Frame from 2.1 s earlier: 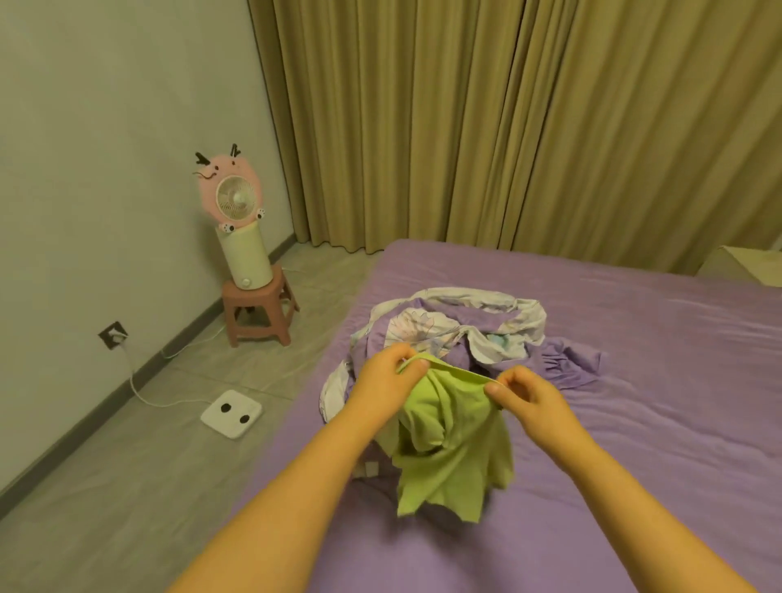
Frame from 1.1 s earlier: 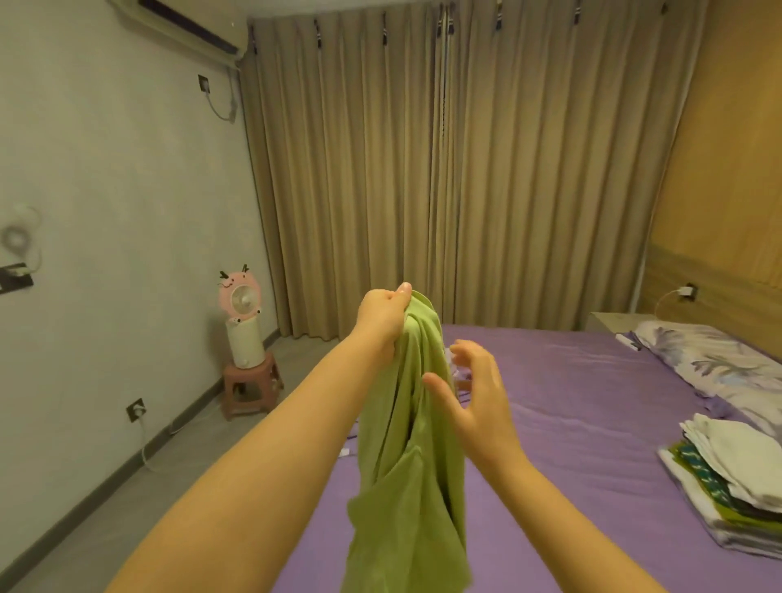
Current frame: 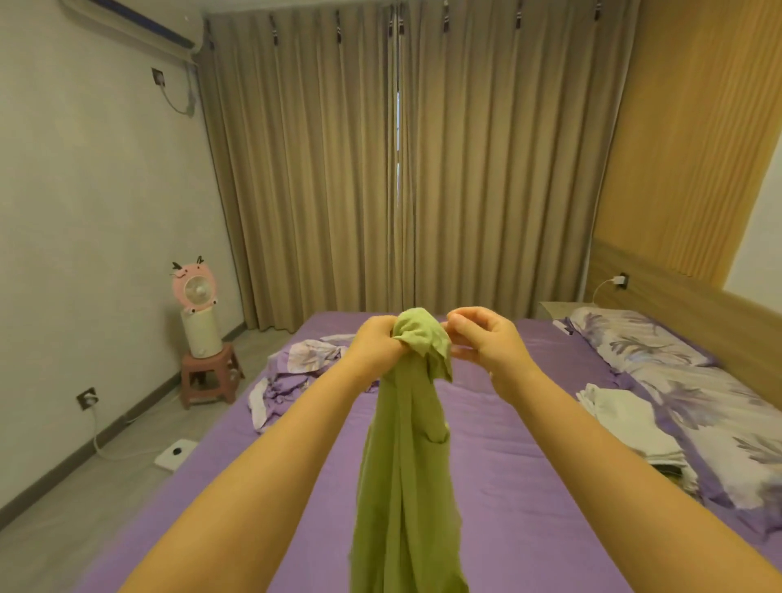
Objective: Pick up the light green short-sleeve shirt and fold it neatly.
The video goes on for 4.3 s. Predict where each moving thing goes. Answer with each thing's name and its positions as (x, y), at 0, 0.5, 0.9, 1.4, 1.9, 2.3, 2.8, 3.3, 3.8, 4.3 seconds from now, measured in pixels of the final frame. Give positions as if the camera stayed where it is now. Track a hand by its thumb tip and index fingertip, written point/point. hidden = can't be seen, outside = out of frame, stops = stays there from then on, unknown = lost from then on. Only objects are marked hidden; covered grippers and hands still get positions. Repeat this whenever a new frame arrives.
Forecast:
light green short-sleeve shirt: (409, 471) (502, 447) (488, 431) (437, 395) (395, 404) (398, 414) (416, 398) (474, 372) (481, 371) (472, 385)
left hand: (415, 339)/(412, 344) (436, 285)/(435, 299) (419, 310)/(390, 294) (443, 309)/(444, 306) (418, 340)/(411, 340) (412, 342)/(423, 344) (439, 312)/(443, 315) (456, 288)/(455, 281) (446, 350)/(444, 352) (455, 309)/(457, 304)
right hand: (449, 317)/(445, 317) (525, 374)/(522, 376) (502, 325)/(515, 317) (459, 324)/(452, 311) (411, 328)/(417, 318) (423, 347)/(421, 334) (447, 309)/(446, 310) (462, 292)/(456, 292) (510, 272)/(509, 269) (516, 284)/(511, 297)

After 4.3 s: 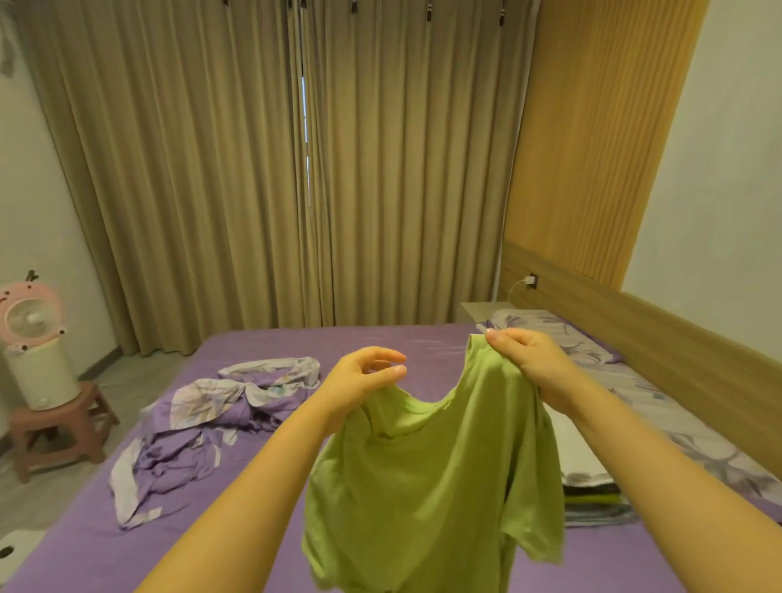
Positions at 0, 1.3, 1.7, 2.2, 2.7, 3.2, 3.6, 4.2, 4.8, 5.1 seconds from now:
light green short-sleeve shirt: (437, 489) (395, 480) (415, 522) (435, 537) (507, 551) (563, 570) (544, 559) (539, 534) outside outside
left hand: (403, 370)/(405, 361) (378, 311)/(386, 324) (321, 364)/(322, 364) (341, 361)/(344, 348) (510, 404)/(503, 386) (529, 394)/(525, 393) (468, 410)/(456, 405) (383, 409)/(401, 388) (350, 409)/(367, 411) (313, 345)/(312, 342)
right hand: (484, 332)/(477, 348) (452, 445)/(457, 449) (471, 423)/(464, 412) (495, 427)/(511, 413) (498, 429)/(498, 417) (554, 424)/(529, 423) (557, 395)/(554, 389) (592, 326)/(583, 324) (577, 365)/(578, 376) (583, 320)/(579, 328)

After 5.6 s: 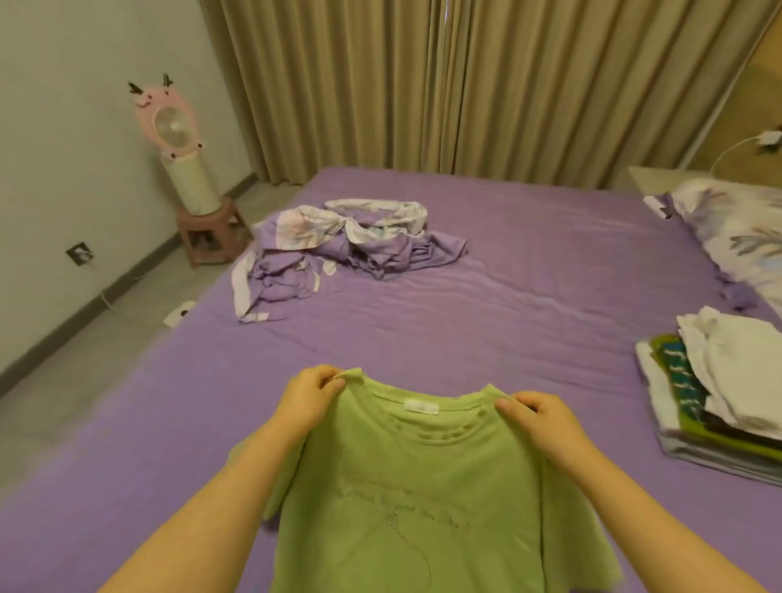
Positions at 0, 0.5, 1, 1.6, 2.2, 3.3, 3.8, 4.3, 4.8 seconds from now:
light green short-sleeve shirt: (415, 526) (404, 501) (417, 443) (423, 441) (433, 448) (442, 462) (445, 459) (461, 472) (433, 456)
left hand: (342, 380)/(346, 383) (367, 394)/(368, 397) (380, 338)/(373, 341) (477, 389)/(482, 374) (503, 387)/(500, 367) (526, 378)/(524, 375) (526, 375)/(525, 374) (533, 392)/(527, 374) (457, 501)/(459, 477)
right hand: (496, 402)/(499, 421) (485, 426)/(481, 434) (490, 355)/(494, 363) (504, 371)/(511, 365) (568, 407)/(566, 408) (581, 447)/(589, 444) (607, 416)/(615, 422) (577, 430)/(578, 413) (490, 525)/(479, 492)

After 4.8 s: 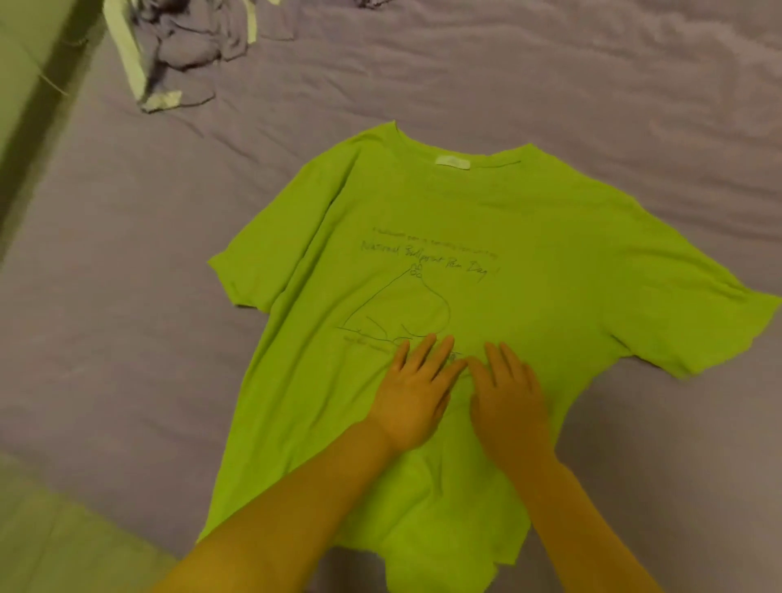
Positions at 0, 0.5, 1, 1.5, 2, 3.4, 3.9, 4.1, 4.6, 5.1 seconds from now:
light green short-sleeve shirt: (422, 330) (405, 325) (378, 330) (355, 307) (347, 296) (353, 316) (347, 321) (344, 317) (342, 316) (375, 339)
left hand: (445, 395)/(456, 360) (297, 335)/(306, 316) (256, 266)/(250, 257) (208, 202)/(210, 204) (183, 172)/(193, 173) (233, 244)/(220, 226) (211, 212)/(213, 216) (200, 211)/(201, 214) (183, 226)/(188, 200) (284, 289)/(287, 251)
right hand: (487, 429)/(481, 384) (381, 356)/(379, 325) (324, 203)/(330, 186) (324, 161)/(325, 154) (316, 134)/(320, 134) (261, 280)/(274, 252) (259, 279)/(273, 243) (258, 277)/(270, 242) (254, 289)/(271, 263) (296, 366)/(315, 336)

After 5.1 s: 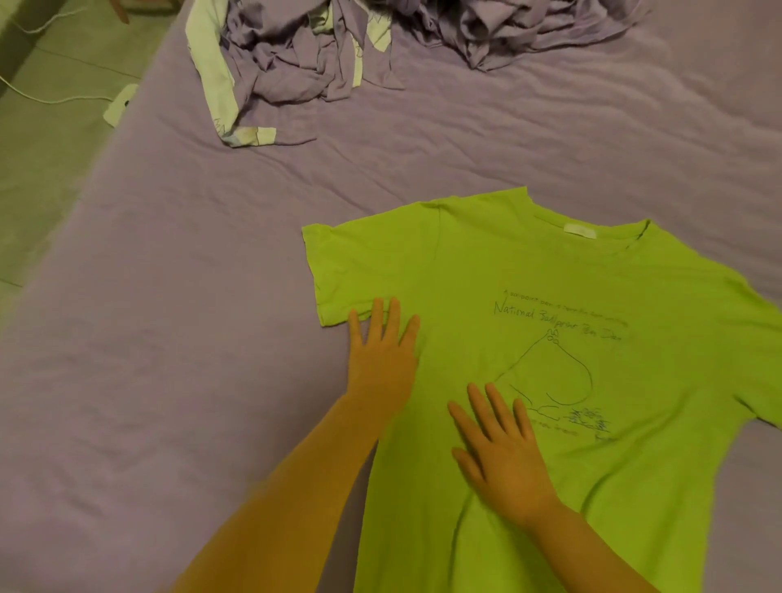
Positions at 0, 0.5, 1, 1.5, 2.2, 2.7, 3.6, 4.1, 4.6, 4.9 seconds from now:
light green short-sleeve shirt: (550, 416) (539, 422) (544, 437) (565, 452) (590, 481) (583, 488) (603, 545) (588, 521) (578, 528) (569, 512)
left hand: (414, 355)/(412, 313) (547, 583)/(553, 519) outside outside (679, 591)/(667, 588) outside outside outside outside outside/(346, 578)
right hand: (457, 447)/(456, 407) (594, 564)/(597, 518) outside outside outside outside outside outside outside outside

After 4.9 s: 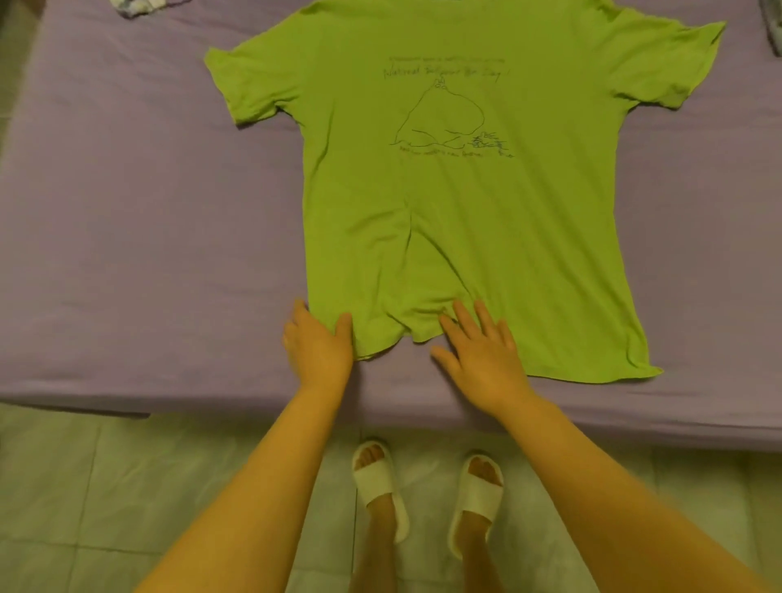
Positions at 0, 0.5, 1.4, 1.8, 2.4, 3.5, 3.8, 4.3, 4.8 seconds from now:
light green short-sleeve shirt: (459, 171) (433, 160) (443, 179) (448, 178) (451, 180) (451, 192) (436, 192) (444, 157) (465, 121)
left hand: (345, 317)/(300, 302) (298, 292)/(285, 298) (406, 344)/(407, 329) (411, 349)/(406, 349) (440, 344)/(439, 339) (563, 309)/(576, 262) (546, 250)/(553, 190) (565, 133)/(566, 83) (614, 70)/(608, 22)
right hand: (432, 347)/(440, 306) (383, 344)/(398, 292) (480, 353)/(476, 341) (479, 375)/(485, 351) (496, 348)/(489, 337) (618, 376)/(609, 331) (575, 257)/(583, 218) (585, 128)/(583, 154) (641, 65)/(698, 37)

